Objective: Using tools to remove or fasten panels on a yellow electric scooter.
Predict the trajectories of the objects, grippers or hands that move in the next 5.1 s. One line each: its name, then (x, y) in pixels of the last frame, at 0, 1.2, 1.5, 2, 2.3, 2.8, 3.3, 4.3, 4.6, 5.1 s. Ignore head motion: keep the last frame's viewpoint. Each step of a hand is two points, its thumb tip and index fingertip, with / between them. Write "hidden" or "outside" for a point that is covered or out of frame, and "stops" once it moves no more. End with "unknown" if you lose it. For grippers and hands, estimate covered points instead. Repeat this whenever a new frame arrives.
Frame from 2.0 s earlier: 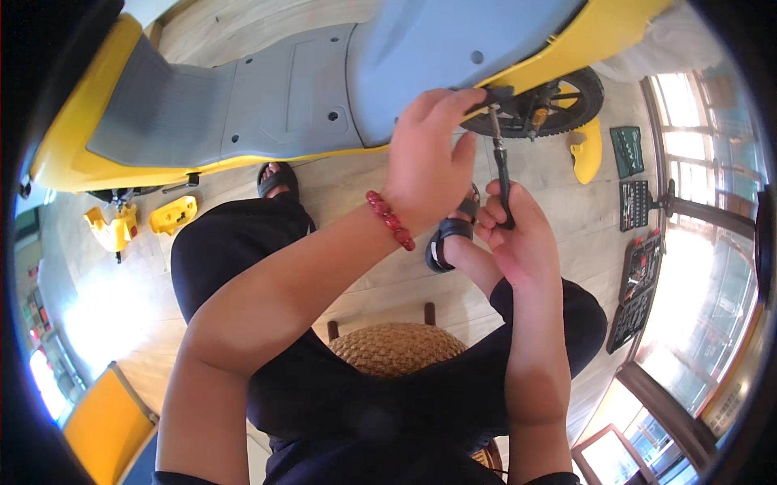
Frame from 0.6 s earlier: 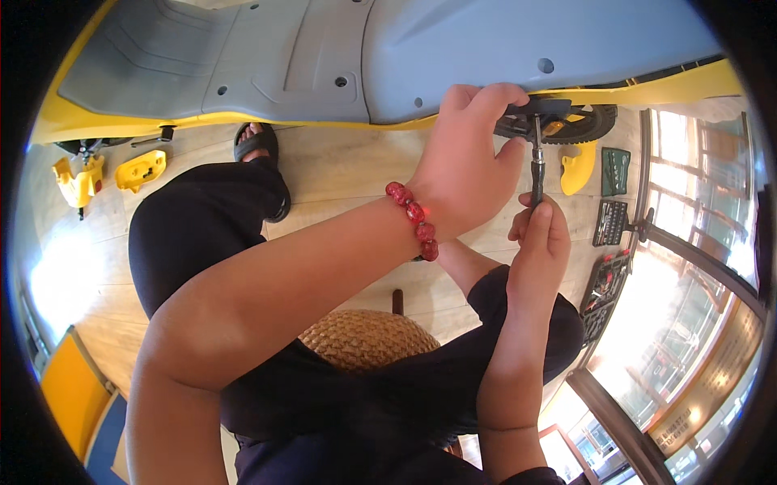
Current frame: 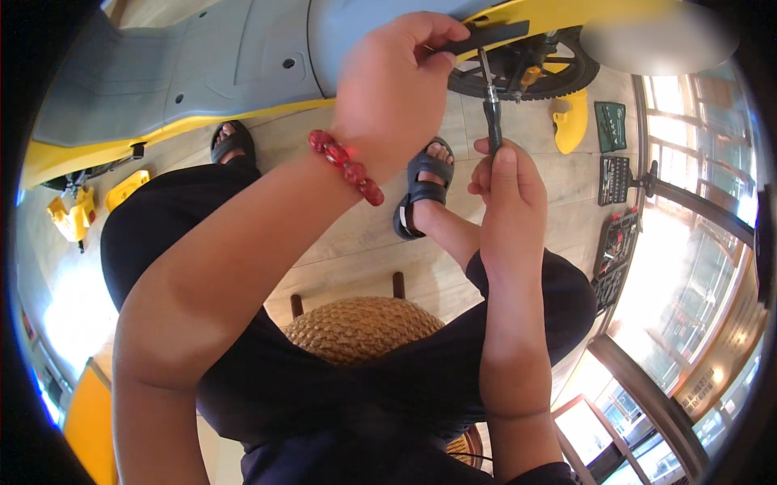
black-handled screwdriver: (493, 118) (505, 113) (504, 116) (523, 114) (507, 115) (509, 115) (495, 109) (490, 105) (484, 116) (481, 118)
left hand: (449, 61)/(456, 48) (448, 40)/(452, 30) (453, 48)/(444, 33) (460, 49)/(453, 36) (457, 47)/(453, 37) (458, 52)/(448, 41) (450, 40)/(439, 25) (498, 73)/(499, 94) (495, 73)/(491, 99) (495, 72)/(483, 100)
right hand: (504, 148)/(473, 148) (513, 147)/(493, 138) (507, 151)/(496, 142) (538, 148)/(507, 148) (529, 146)/(490, 147) (514, 139)/(491, 140) (517, 140)/(491, 130) (478, 145)/(486, 137) (497, 136)/(468, 143) (494, 139)/(457, 138)

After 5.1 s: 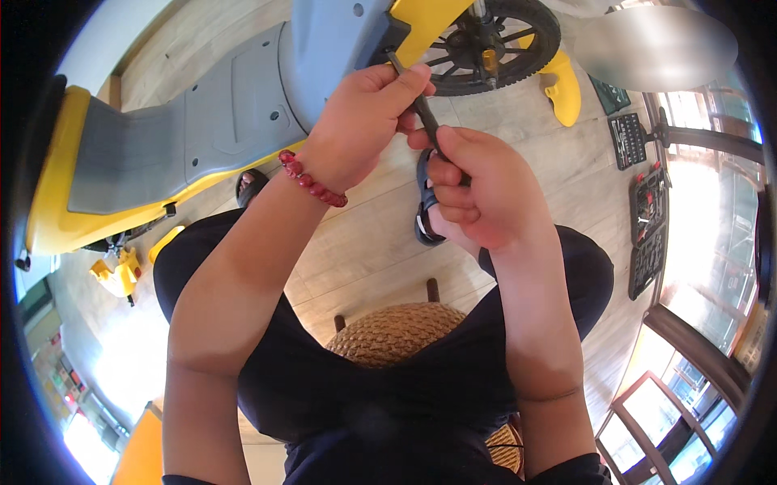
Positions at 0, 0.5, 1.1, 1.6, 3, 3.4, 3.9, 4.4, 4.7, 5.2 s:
left hand: (422, 72)/(426, 100) (417, 63)/(426, 89) (414, 61)/(431, 85) (411, 65)/(429, 78) (424, 68)/(436, 84) (426, 68)/(438, 83) (425, 63)/(434, 83) (423, 63)/(435, 83) (386, 80)/(410, 90) (367, 63)/(400, 71)
right hand: (442, 131)/(411, 140) (436, 148)/(442, 139) (452, 116)/(427, 138) (434, 142)/(422, 140) (457, 131)/(429, 138) (460, 118)/(432, 130) (437, 140)/(415, 144) (433, 132)/(433, 141) (448, 123)/(429, 145) (447, 115)/(426, 129)

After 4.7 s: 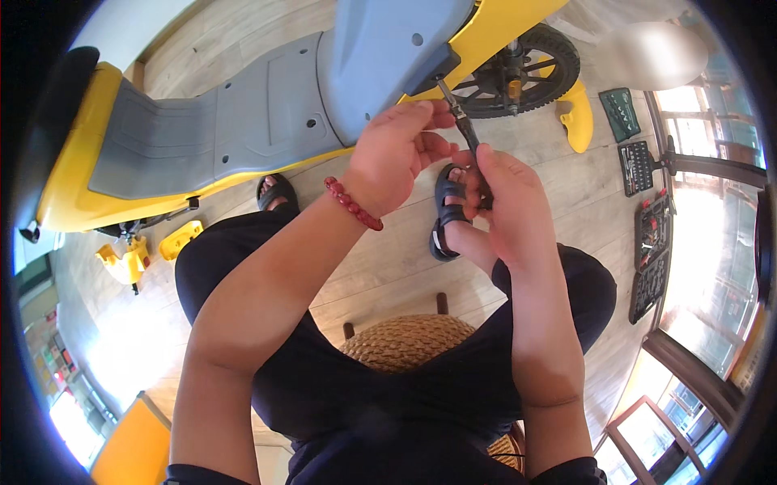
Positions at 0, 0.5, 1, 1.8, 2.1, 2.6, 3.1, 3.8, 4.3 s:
black-handled screwdriver: (469, 136) (464, 135) (467, 138) (456, 127) (461, 156) (371, 69) (424, 17) (419, 38) (412, 36)
left hand: (427, 103)/(447, 114) (409, 85)/(438, 95) (411, 84)/(440, 92) (392, 85)/(389, 95) (414, 74)/(400, 70) (391, 66)/(402, 80) (474, 45)/outside (458, 65)/outside (444, 49)/outside
right hand: (480, 148)/(462, 167) (482, 142)/(463, 153) (475, 134)/(458, 147) (464, 135)/(445, 149) (465, 166)/(465, 173) unknown

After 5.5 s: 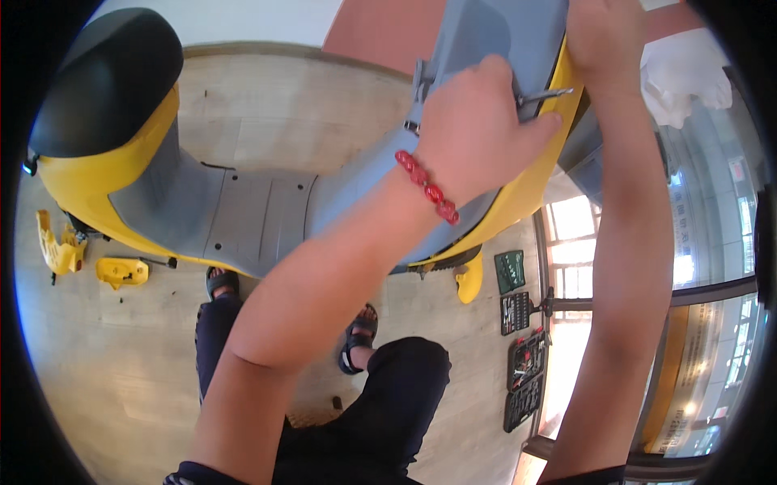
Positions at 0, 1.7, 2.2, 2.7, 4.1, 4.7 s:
black-handled screwdriver: (510, 103) hidden hidden (358, 173) (381, 243) (400, 252)
yellow scooter front panel: (544, 152) (447, 202) (422, 210) (405, 228) (456, 220) (509, 178)
right hand: outside (461, 236)/(451, 221) (439, 220)/(441, 221) (453, 235)/(441, 221) (428, 243)/(436, 225) (455, 230)/(492, 223)

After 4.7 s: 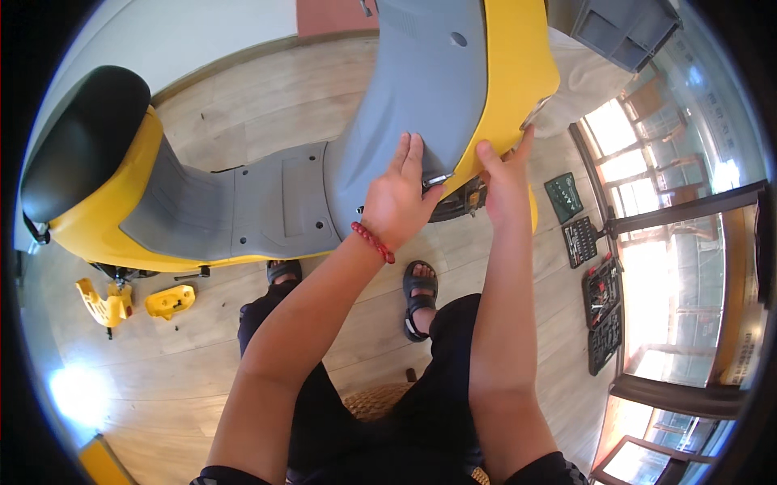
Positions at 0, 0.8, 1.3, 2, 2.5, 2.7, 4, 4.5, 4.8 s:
black-handled screwdriver: (426, 184) (404, 147) (396, 146) (442, 245) (460, 248) (455, 247) (422, 199) stops
yellow scooter front panel: (516, 67) (462, 189) (460, 182) stops
left hand: (437, 187)/(410, 135) (433, 163)/(409, 117) (434, 168)/(397, 126) (407, 190)/(381, 146) (404, 196)/(381, 135) (394, 202)/(376, 148) (388, 185)/(381, 177) (405, 194)/(385, 178) (405, 194)/(386, 178)
right hand: (478, 141)/(522, 131) (485, 121)/(513, 100) (380, 207)/(394, 189) (445, 270)/(444, 253) (459, 264)/(460, 253) (454, 258)/(453, 251) (395, 203)/(411, 202) stops

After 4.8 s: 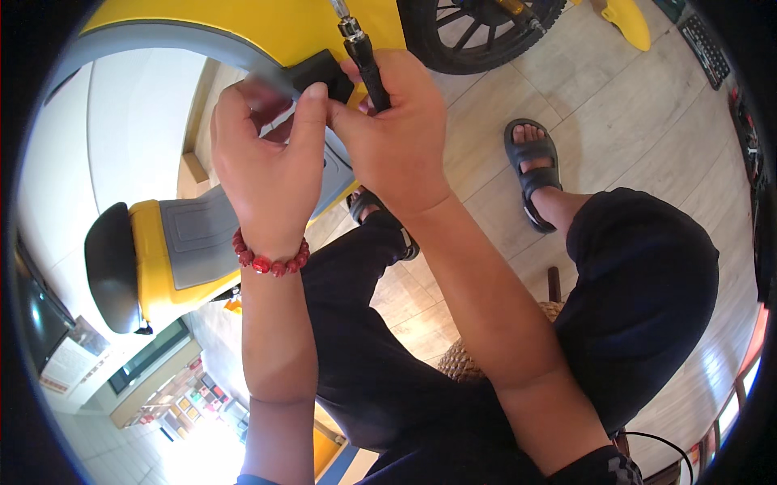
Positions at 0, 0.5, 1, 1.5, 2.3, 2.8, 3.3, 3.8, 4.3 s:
black-handled screwdriver: (365, 65) (461, 66) (440, 142) (401, 132) (386, 131) (409, 153) (401, 154) (406, 151) (408, 140)
left hand: (321, 90)/(280, 95) (328, 85)/(286, 86) (335, 102)/(292, 87) (327, 102)/(287, 95) (331, 102)/(284, 87) (350, 119)/(396, 114) (353, 99)/(391, 113) (366, 97)/(394, 111) (368, 104)/(396, 106)
right hand: (326, 105)/(350, 82) (449, 103)/(443, 85) (442, 162)/(454, 147) (412, 160)/(432, 168) (397, 154)/(396, 178) (408, 129)/(377, 161) (417, 178)/(433, 177) (416, 187)/(436, 193) (406, 168)/(422, 184)

